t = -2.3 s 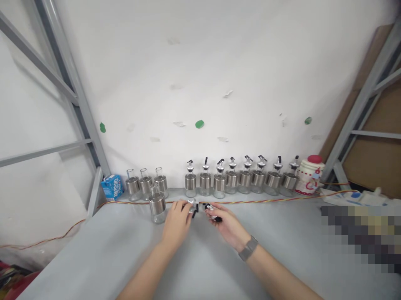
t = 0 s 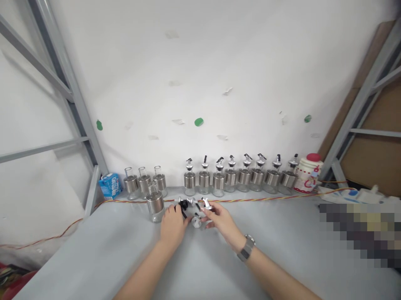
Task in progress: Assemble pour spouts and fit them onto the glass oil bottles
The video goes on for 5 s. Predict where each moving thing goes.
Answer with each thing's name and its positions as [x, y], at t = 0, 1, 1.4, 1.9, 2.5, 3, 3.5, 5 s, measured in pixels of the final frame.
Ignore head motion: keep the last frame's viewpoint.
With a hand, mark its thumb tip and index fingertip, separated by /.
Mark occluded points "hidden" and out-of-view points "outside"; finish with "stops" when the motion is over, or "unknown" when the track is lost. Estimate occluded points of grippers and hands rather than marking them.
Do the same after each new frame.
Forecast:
chrome pour spout with black stopper: [207, 206] [205, 207] [205, 211] [205, 214] [203, 218] stops
left hand: [188, 216]/[180, 211] [176, 214]/[181, 213] [191, 205]/[191, 212] [191, 206]/[190, 203] [186, 202]/[186, 200] [190, 203]/[191, 202] [192, 207]/[194, 205] [195, 208]/[198, 208]
right hand: [203, 208]/[203, 204] [201, 209]/[204, 209] [202, 215]/[203, 211] [203, 219]/[202, 211] [202, 223]/[198, 214] [200, 222]/[197, 212] [198, 225]/[196, 215] [202, 223]/[195, 212]

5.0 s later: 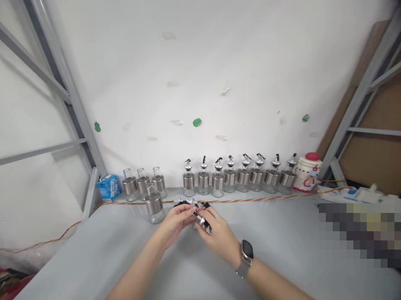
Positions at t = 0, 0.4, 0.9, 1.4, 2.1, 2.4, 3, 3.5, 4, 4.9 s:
left hand: [194, 209]/[197, 209] [192, 211]/[198, 207] [193, 209]/[199, 208] [192, 209]/[198, 209] [192, 216]/[197, 212] [191, 215]/[196, 209] [192, 214]/[197, 208] [193, 218]/[197, 208] [192, 218]/[196, 210] [192, 211]/[196, 206]
right hand: [201, 224]/[194, 213] [198, 227]/[193, 218] [196, 227]/[196, 221] [195, 228]/[198, 220] [196, 230]/[195, 221] [197, 228]/[194, 216] [196, 231]/[196, 219] [197, 231]/[195, 220] [198, 231]/[194, 219] [206, 207]/[208, 214]

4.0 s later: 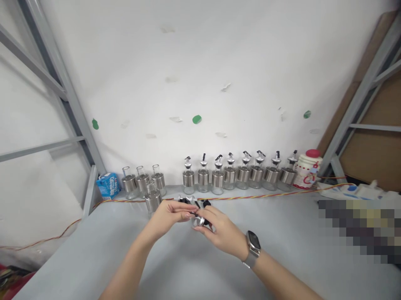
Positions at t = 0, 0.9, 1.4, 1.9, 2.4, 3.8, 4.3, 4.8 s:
small black spout lever cap: hidden [193, 204] [201, 210] [198, 213] [201, 207] [198, 214] [198, 213] [199, 217]
left hand: [191, 216]/[196, 207] [191, 209]/[195, 203] [197, 217]/[202, 208] [197, 216]/[197, 206] [198, 212]/[197, 204] [201, 217]/[198, 206] [200, 217]/[196, 209] [201, 221]/[200, 214]
right hand: [198, 228]/[193, 217] [206, 205]/[207, 211] [203, 205]/[208, 216] [204, 206]/[210, 218] [208, 204]/[211, 214] [205, 208]/[208, 219] stops

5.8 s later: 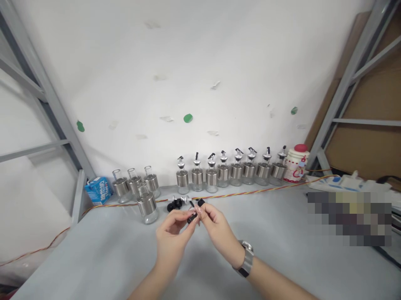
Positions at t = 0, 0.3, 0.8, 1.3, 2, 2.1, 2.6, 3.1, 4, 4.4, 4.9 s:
left hand: [195, 222]/[191, 220] [193, 215]/[188, 216] [189, 212]/[189, 216] [189, 212]/[187, 207] [196, 216]/[190, 208] [197, 216]/[191, 207] [198, 218]/[194, 209] [197, 218]/[194, 211] [189, 214]/[192, 213] [189, 213]/[188, 208] [192, 214]/[187, 213]

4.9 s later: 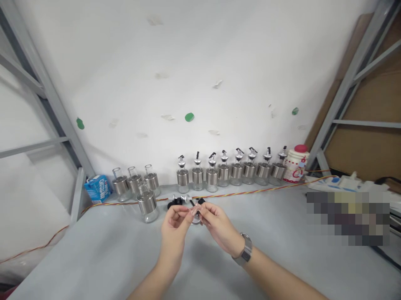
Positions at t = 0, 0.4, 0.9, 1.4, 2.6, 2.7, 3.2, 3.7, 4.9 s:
chrome pour spout with black stopper: hidden hidden hidden [200, 226] [199, 218] [199, 217] [202, 217] [192, 216] [201, 210]
glass oil bottle with steel sleeve: [147, 204] [147, 204] [147, 204] [147, 204] [147, 204] [147, 204] [147, 204] [147, 204] [165, 210]
left hand: [192, 213]/[188, 212] [191, 212]/[186, 210] [192, 213]/[186, 209] [190, 210]/[185, 207] [185, 207]/[187, 205] [185, 207]/[186, 203] [204, 222]/[197, 205] [188, 206]/[188, 203] [169, 195]/[163, 197]
right hand: [200, 205]/[203, 218] [198, 205]/[201, 218] [198, 206]/[200, 216] [197, 201]/[190, 213] [201, 198]/[192, 212] [203, 197]/[192, 212] [206, 196]/[196, 215] [195, 207]/[188, 214] [199, 200]/[199, 206]

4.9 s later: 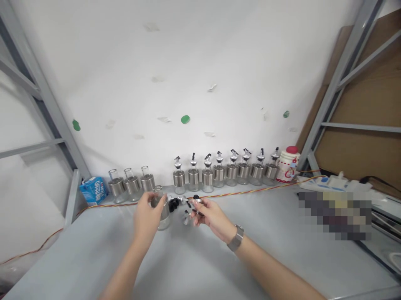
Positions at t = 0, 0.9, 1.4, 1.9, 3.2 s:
chrome pour spout with black stopper: [197, 210] [201, 197] [193, 199] [190, 198] [157, 164]
glass oil bottle with steel sleeve: [161, 210] [192, 227] [192, 228] [192, 228] [160, 180]
left hand: [165, 195]/[159, 197] [198, 215]/[194, 210] [198, 215]/[197, 213] [200, 216]/[196, 220] [169, 182]/[156, 172]
right hand: [194, 200]/[195, 206] [203, 189]/[197, 178] [188, 193]/[185, 181] [189, 194]/[179, 188] [220, 182]/[216, 184]

